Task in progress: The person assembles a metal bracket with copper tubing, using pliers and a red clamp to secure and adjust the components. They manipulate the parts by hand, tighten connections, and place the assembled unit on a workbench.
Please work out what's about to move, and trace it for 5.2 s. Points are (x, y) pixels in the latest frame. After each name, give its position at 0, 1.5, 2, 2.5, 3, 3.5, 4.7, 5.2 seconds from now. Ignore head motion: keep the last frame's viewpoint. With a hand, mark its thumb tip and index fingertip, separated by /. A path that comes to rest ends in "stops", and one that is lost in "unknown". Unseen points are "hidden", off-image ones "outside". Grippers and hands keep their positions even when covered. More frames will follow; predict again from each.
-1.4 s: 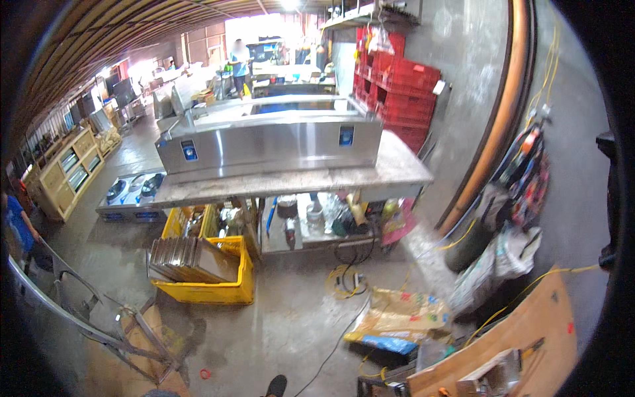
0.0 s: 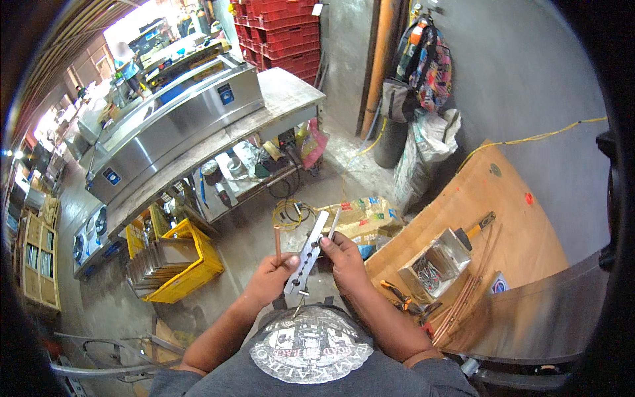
steel flaring bar with holes: (308, 256) (341, 255) (358, 259) (372, 250) (334, 256) (332, 266) (305, 286) (305, 288)
copper tube with brass nut: (278, 246) (320, 256) (301, 272) (311, 261) (313, 275) hidden (306, 292) (304, 294)
left hand: (296, 258)/(308, 264) (326, 259)/(325, 256) (324, 273)/(314, 271) (313, 270)/(312, 263) (329, 275)/(330, 268) (320, 276)/(320, 269) (308, 286)/(318, 287) (314, 291)/(313, 290)
right hand: (323, 239)/(315, 242) (354, 223)/(340, 229) (350, 234)/(333, 239) (385, 211)/(340, 214) (353, 208)/(314, 209) (333, 214)/(295, 232) (322, 305)/(311, 280) (334, 305)/(309, 272)

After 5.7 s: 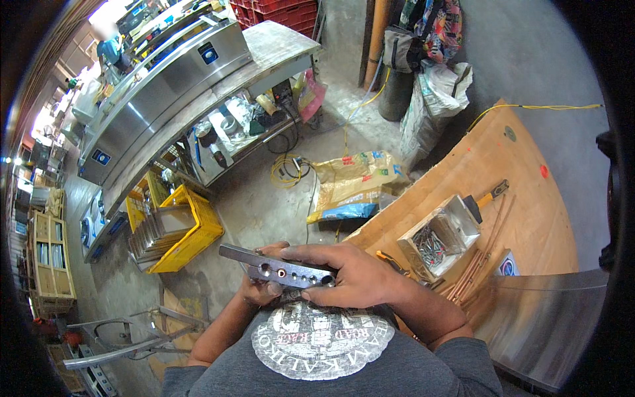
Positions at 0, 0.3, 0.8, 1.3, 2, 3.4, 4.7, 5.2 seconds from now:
steel flaring bar with holes: (280, 270) (280, 271) (282, 272) (284, 271) (257, 263) (254, 252) (258, 258) (255, 263)
copper tube with brass nut: (281, 273) (283, 273) (287, 276) (293, 274) (245, 266) (249, 258) (260, 259) (254, 264)
left hand: (286, 285)/(290, 265) (297, 278)/(290, 269) (297, 285)/(294, 273) (305, 283)/(299, 237) (266, 276)/(245, 249) (274, 258)/(246, 238) (275, 267)/(259, 242) (278, 267)/(262, 233)
right hand: (309, 297)/(285, 255) (310, 301)/(283, 256) (312, 299)/(285, 258) (315, 300)/(312, 265) (320, 296)/(308, 224) (297, 279)/(288, 229) (298, 250)/(284, 235) (286, 248)/(275, 239)

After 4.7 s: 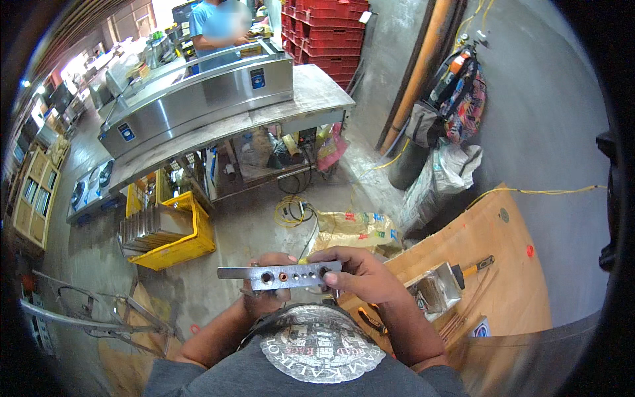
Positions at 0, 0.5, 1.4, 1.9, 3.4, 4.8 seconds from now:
steel flaring bar with holes: (284, 275) (280, 279) (278, 279) (265, 277) (220, 206) (229, 226)
copper tube with brass nut: (283, 277) (274, 281) hidden hidden hidden (254, 228)
left hand: (294, 286)/(286, 262) (293, 289)/(289, 255) (302, 276)/(310, 266) (296, 279)/(299, 266) (244, 214)/(248, 202) (249, 228)/(256, 231)
right hand: (327, 274)/(313, 261) (318, 270)/(306, 262) (319, 272)/(308, 259) (305, 271)/(299, 253) (261, 193)/(259, 182) (251, 199)/(252, 192)

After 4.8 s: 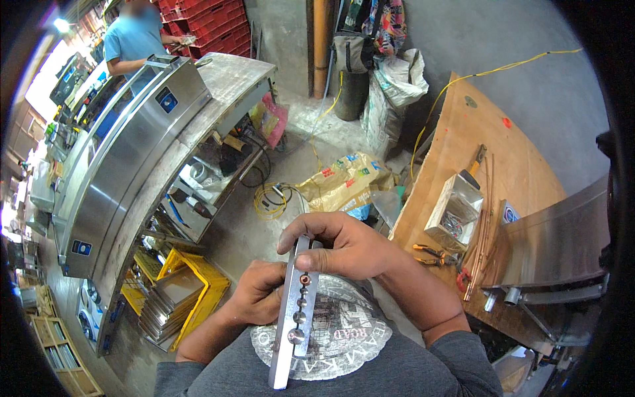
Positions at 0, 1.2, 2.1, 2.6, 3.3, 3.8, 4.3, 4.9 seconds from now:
steel flaring bar with holes: (296, 310) (297, 315) (284, 315) (281, 313) (275, 315) (273, 314) (265, 315) (275, 314)
copper tube with brass nut: (305, 280) (308, 287) (285, 290) (283, 289) (281, 291) (272, 290) (269, 290) (278, 289)
left hand: (301, 285)/(307, 279) (279, 300)/(312, 289) (254, 309)/(304, 289) (250, 302)/(310, 280) (241, 311)/(290, 300) (238, 312)/(285, 296) (236, 313)/(281, 297) (249, 313)/(299, 285)
right hand: (296, 266)/(282, 251) (296, 273)/(280, 248) (323, 251)/(307, 236) (315, 247)/(300, 241) (307, 273)/(300, 245) (298, 271)/(289, 252) (295, 277)/(273, 248) (298, 272)/(282, 235)

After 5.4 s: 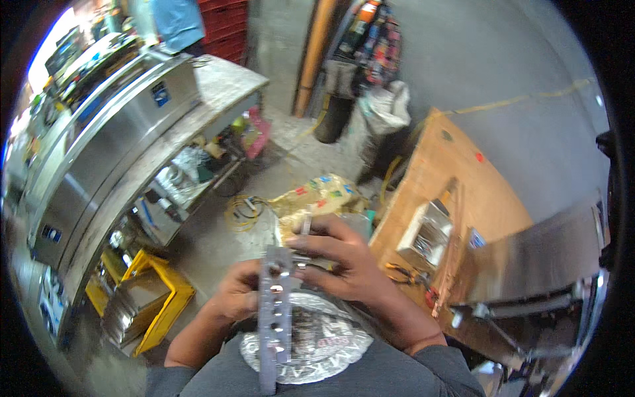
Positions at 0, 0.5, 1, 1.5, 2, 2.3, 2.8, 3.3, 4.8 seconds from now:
steel flaring bar with holes: (274, 314) (260, 291) (362, 268) (428, 252) (442, 240) (435, 248) (435, 253) (442, 259) (360, 242)
copper tube with brass nut: (277, 289) (263, 275) (345, 249) (418, 250) (436, 240) (437, 244) (438, 251) (438, 259) hidden
orange and black pliers: (407, 275) (407, 275) (395, 273) (446, 250) (528, 223) (515, 224) (519, 232) (527, 240) (401, 278)
left hand: (267, 294)/(281, 275) (272, 259)/(279, 255) (352, 267)/(345, 229) (429, 268)/(422, 244) (440, 259)/(441, 233) (442, 265)/(440, 239) (444, 273)/(440, 248) (447, 276)/(439, 254) (366, 250)/(337, 227)
right hand: (298, 275)/(291, 239) (319, 268)/(328, 230) (391, 280)/(393, 265) (430, 264)/(439, 239) (544, 248)/(538, 176) (522, 255)/(536, 178) (515, 262)/(541, 190) (515, 272)/(539, 202) (409, 280)/(407, 277)

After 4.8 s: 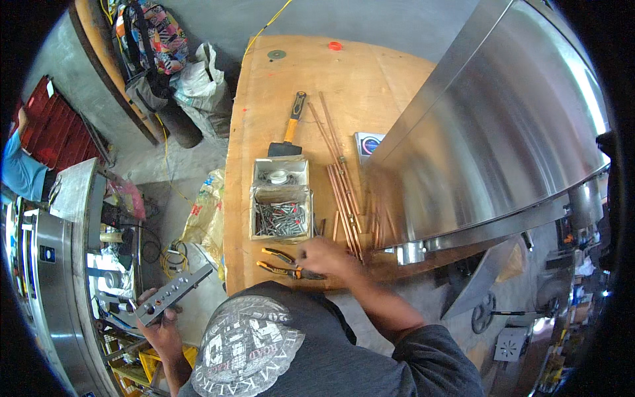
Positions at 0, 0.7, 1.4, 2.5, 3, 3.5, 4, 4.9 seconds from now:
steel flaring bar with holes: (175, 293) (181, 289) (182, 293) (174, 289) (170, 270) (182, 270) (172, 267) (202, 274)
copper tube with brass nut: hidden (176, 293) (176, 299) (136, 313) (124, 310) (139, 306) (131, 304) (160, 314)
small thin metal pin: hidden hidden hidden (170, 306) (174, 285) (181, 263) (172, 278) (191, 238)
left hand: (169, 308)/(152, 290) (185, 304)/(166, 286) (187, 308)/(171, 293) (192, 305)/(157, 285) (180, 290)/(153, 269) (195, 287)/(167, 269) (185, 284)/(153, 266) (215, 289)/(192, 269)
right hand: (300, 260)/(302, 254) (294, 256)/(301, 251) (240, 257)/(240, 255) (188, 315)/(180, 307) (184, 293)/(183, 285) (192, 268)/(192, 261) (186, 288)/(181, 279) (193, 246)/(186, 232)

